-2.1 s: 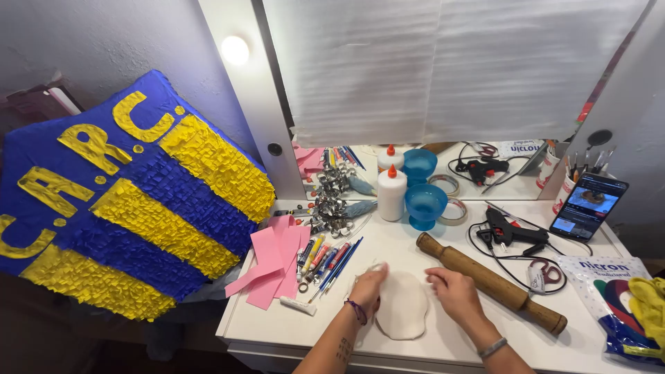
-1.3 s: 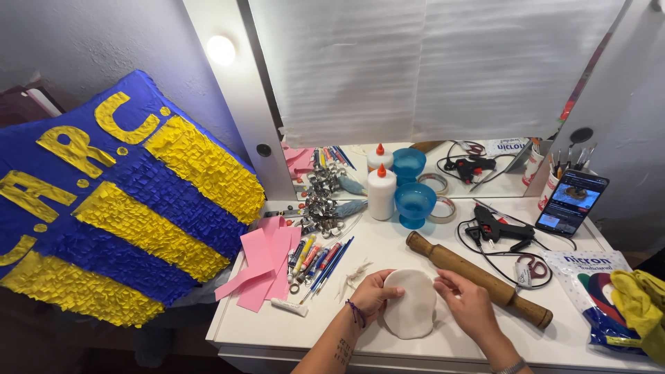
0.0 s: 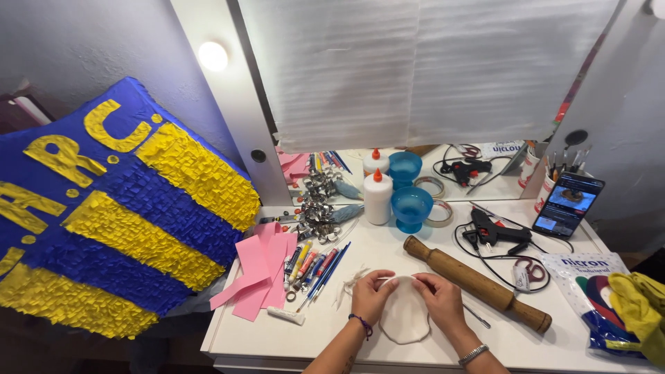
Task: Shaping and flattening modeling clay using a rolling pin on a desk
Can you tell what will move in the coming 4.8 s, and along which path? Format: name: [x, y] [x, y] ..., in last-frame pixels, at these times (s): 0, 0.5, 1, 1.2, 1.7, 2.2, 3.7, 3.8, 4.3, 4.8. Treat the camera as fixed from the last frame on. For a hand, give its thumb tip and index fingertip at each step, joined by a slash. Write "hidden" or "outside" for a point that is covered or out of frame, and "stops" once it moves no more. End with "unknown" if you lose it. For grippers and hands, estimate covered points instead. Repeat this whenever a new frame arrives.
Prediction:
right hand: [413, 281]/[412, 278] [407, 280]/[408, 282] [404, 279]/[405, 278] [404, 280]/[405, 280] [398, 278]/[403, 279] [408, 282]/[411, 281] [418, 291]/[420, 290] [415, 288]/[417, 289] [400, 287]/[402, 280] [407, 285]/[410, 287]

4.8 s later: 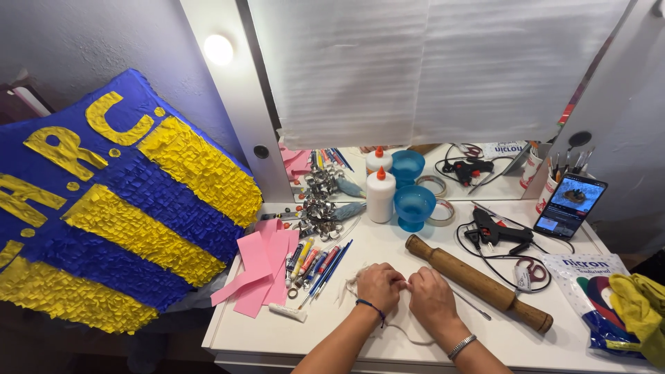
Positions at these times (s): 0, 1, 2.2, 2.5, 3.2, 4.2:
left hand: [405, 279]/[403, 282] [394, 283]/[392, 284] [402, 283]/[399, 284] [414, 294]/[411, 286] [406, 282]/[398, 284] [392, 283]/[393, 285]
right hand: [409, 283]/[413, 285] [402, 284]/[406, 285] [408, 284]/[410, 284] [422, 299]/[424, 286] [399, 285]/[403, 284] [413, 282]/[406, 270]

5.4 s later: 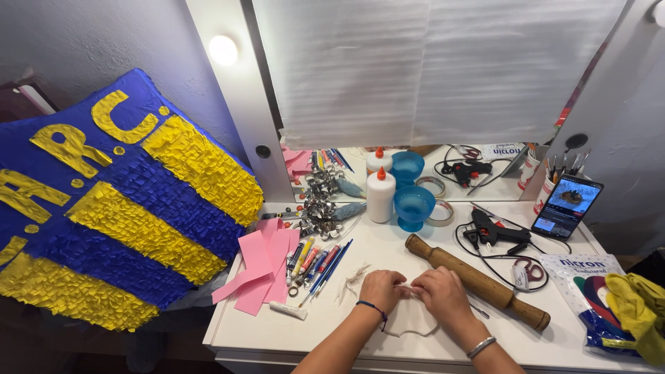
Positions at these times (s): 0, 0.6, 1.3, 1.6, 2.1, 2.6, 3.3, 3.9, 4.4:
left hand: [408, 292]/[404, 282] [407, 292]/[406, 289] [413, 293]/[410, 286] [412, 291]/[409, 289] [414, 284]/[412, 286] [405, 280]/[405, 279] stops

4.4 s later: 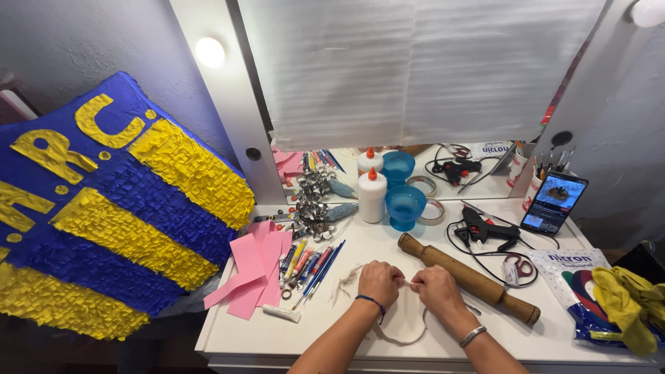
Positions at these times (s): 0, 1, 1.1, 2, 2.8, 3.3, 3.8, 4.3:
white clay sheet: [402, 314] [400, 312] [401, 310] [400, 301] [417, 304] [418, 304] [404, 302] [409, 301]
wooden rolling pin: [469, 278] [469, 278] [469, 278] [469, 278] [463, 275] [458, 292] [451, 286] [469, 287]
left hand: [399, 277]/[402, 280] [388, 290]/[384, 282] [385, 285]/[382, 280] [388, 286]/[386, 277] [387, 309]/[363, 293] [405, 335]/[406, 321] [373, 309]/[377, 297] [382, 279]/[389, 268]
right hand: [412, 284]/[413, 285] [417, 291]/[419, 287] [418, 286]/[420, 285] [410, 289]/[415, 273] [456, 288]/[464, 260] [452, 284]/[457, 278] [448, 297]/[445, 276] [469, 300]/[465, 276]

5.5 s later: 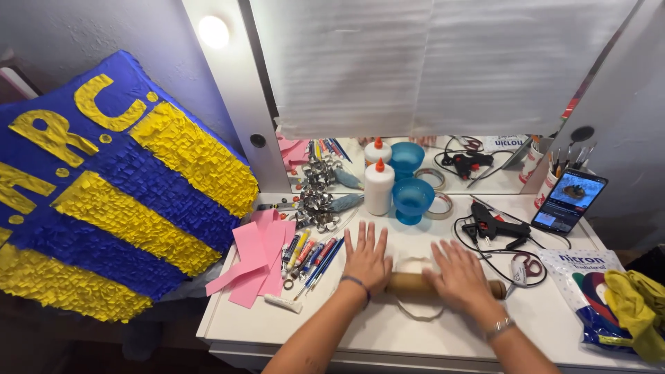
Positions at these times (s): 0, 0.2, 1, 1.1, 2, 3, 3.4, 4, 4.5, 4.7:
white clay sheet: [418, 299] [418, 299] [418, 299] [418, 299] [428, 287] [409, 294] stops
wooden rolling pin: [428, 286] [433, 308] [427, 268] [427, 283] [469, 335] [422, 291] [423, 301] [422, 316] [416, 281] [421, 310]
left hand: [391, 257]/[386, 228] [397, 294]/[392, 262] [384, 232]/[401, 213] [383, 259]/[399, 234] [401, 265]/[397, 270] [374, 262]/[369, 235] [372, 281]/[365, 252] [371, 306]/[358, 276] [371, 252]/[362, 225] [371, 309]/[364, 275]
right hand: [424, 269]/[432, 243] [429, 318]/[441, 277] [431, 238]/[441, 222] [431, 265]/[444, 242] [486, 340]/[488, 314] [427, 277]/[438, 253] [434, 300]/[436, 269] [432, 328]/[445, 286] [425, 258]/[438, 234] [432, 329]/[442, 298]

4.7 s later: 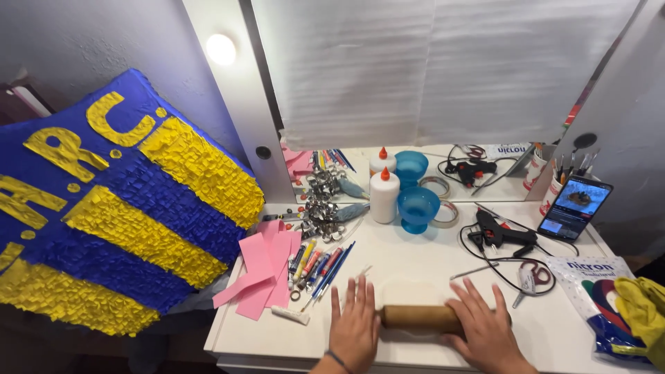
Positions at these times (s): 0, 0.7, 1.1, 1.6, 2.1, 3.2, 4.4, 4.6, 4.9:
white clay sheet: [417, 296] [417, 296] [417, 296] [417, 296] [417, 296] [423, 306] [407, 314] stops
wooden rolling pin: [429, 318] [422, 280] [420, 311] [417, 270] [424, 315] [487, 296] [417, 293] [417, 284] [419, 327]
left hand: [379, 317]/[371, 283] [369, 246]/[368, 215] [367, 305]/[361, 273] [369, 233]/[365, 207] [373, 309]/[367, 279] [412, 284]/[406, 281] [364, 263]/[368, 230] [373, 249]/[367, 221] [376, 317]/[362, 285]
right hand: [441, 336]/[449, 306] [425, 256]/[442, 231] [437, 322]/[438, 283] [428, 240]/[449, 226] [441, 329]/[451, 291] [506, 330]/[523, 310] [434, 275]/[436, 260] [430, 263]/[438, 239] [443, 345]/[455, 303]

